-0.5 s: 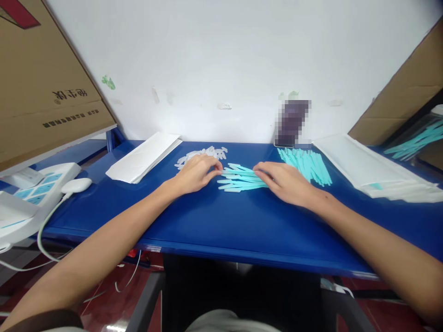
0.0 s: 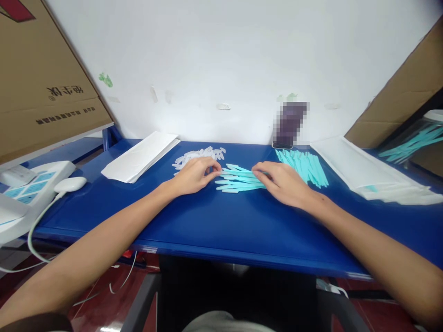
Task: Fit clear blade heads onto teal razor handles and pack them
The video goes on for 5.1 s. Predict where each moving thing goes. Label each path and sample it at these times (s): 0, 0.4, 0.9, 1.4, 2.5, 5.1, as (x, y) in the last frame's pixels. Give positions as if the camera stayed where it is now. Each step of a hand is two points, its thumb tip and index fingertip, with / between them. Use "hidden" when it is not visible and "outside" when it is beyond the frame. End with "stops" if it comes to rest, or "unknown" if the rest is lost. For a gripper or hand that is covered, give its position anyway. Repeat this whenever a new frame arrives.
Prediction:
bunch of capped teal razors: (246, 180) (246, 180) (246, 181) (243, 181) (261, 149) hidden
long white packing pouch: (140, 155) (140, 155) (140, 155) (143, 153) (139, 117) (365, 168)
left hand: (220, 173)/(220, 173) (223, 175)/(223, 175) (208, 151)/(206, 162) (150, 135)/(146, 135) (130, 102)/(150, 108) (219, 163)/(219, 174)
right hand: (256, 172)/(253, 177) (255, 173)/(252, 179) (250, 184)/(248, 171) (242, 191)/(246, 181) (242, 156)/(244, 162) (347, 148)/(355, 146)

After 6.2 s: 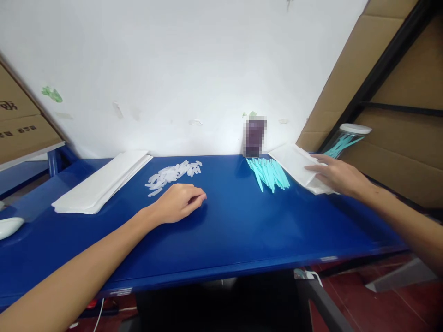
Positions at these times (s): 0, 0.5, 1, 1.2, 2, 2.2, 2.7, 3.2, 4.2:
bunch of teal razor handles: hidden hidden hidden hidden hidden hidden hidden (254, 170) (220, 201)
left hand: (205, 197)/(204, 205) (205, 199)/(203, 207) (204, 200)/(202, 207) (204, 199)/(202, 207) (205, 199)/(204, 206) (203, 198)/(202, 204) (180, 177)/(179, 182) (185, 183)/(186, 190) (200, 197)/(206, 186)
right hand: (315, 172)/(305, 171) (293, 162)/(293, 159) unknown

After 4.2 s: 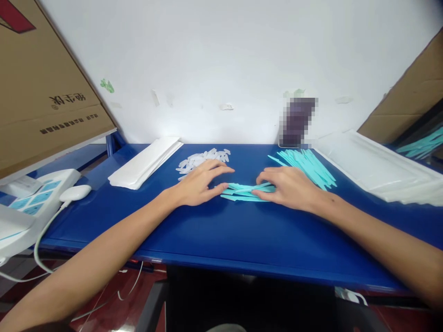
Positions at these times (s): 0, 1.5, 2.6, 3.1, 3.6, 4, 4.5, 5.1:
bunch of teal razor handles: (249, 192) (244, 192) (246, 197) (249, 202) (248, 203) (246, 201) (250, 203) (251, 202)
left hand: (228, 185)/(235, 174) (224, 183)/(216, 190) (230, 189)/(230, 189) (234, 217)/(233, 214) (234, 191)/(230, 191) (224, 183)/(223, 185) (228, 193)/(236, 188) (234, 201)/(241, 189)
right hand: (255, 190)/(260, 187) (251, 205)/(255, 206) (252, 198)/(249, 198) (250, 200)/(251, 199) (249, 200)/(243, 199) (251, 202)/(244, 202) (256, 187)/(251, 186) (258, 183)/(253, 178)

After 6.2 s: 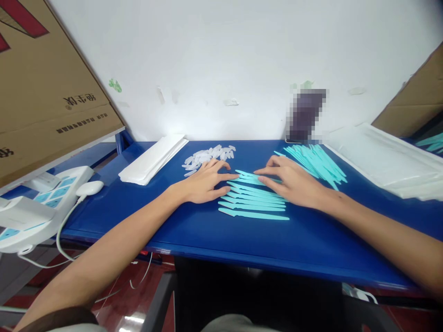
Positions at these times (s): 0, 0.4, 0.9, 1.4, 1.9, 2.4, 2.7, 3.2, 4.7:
teal razor handle: hidden hidden (270, 166) (258, 177) (257, 177) (259, 173) (259, 174) (259, 177) (253, 165)
left hand: (231, 189)/(241, 178) (235, 191)/(244, 180) (234, 177)/(241, 167) (208, 157)/(208, 159) (223, 171)/(230, 162) (225, 173)/(232, 168) (219, 172)/(229, 172) (224, 173)/(225, 174) (236, 166)/(232, 166)
right hand: (259, 178)/(253, 174) (281, 163)/(276, 161) (283, 169)/(281, 172) (269, 173)/(269, 175) (263, 180)/(267, 181) (268, 174)/(269, 178) (269, 171)/(271, 178) (267, 179)/(269, 180) (261, 168)/(257, 169)

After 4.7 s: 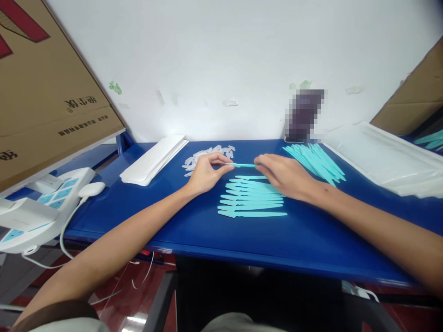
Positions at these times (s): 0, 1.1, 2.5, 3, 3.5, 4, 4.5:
clear blade head: (233, 165) hidden (242, 162) (242, 162) (242, 162) hidden hidden
clear blade head: hidden (229, 170) (245, 166) (245, 165) (249, 163) hidden hidden
right hand: (260, 168)/(256, 170) (270, 171)/(274, 175) (263, 171)/(261, 169) (261, 172)/(260, 168) (264, 168)/(261, 167) (261, 186)/(262, 188) (267, 180)/(272, 183)

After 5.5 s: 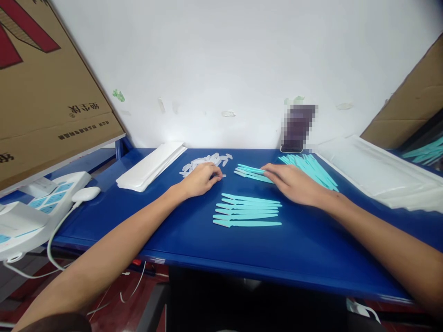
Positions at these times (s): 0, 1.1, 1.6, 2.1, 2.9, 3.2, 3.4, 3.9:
teal razor handle: (248, 198) (250, 183) (252, 175) (256, 170) (257, 163) (254, 171) (252, 172) (252, 175)
left hand: (221, 178)/(222, 180) (235, 179)/(238, 179) (220, 171)/(221, 166) (224, 175)/(220, 177) (222, 174)/(229, 171) (229, 167)/(225, 164) (232, 170)/(229, 167) (220, 169)/(224, 170)
right hand: (265, 173)/(261, 178) (256, 185)/(249, 181) (261, 177)/(258, 180) (265, 172)/(260, 175) (267, 167)/(258, 166) (263, 173)/(256, 171) (262, 174)/(254, 173) (259, 178)/(254, 177)

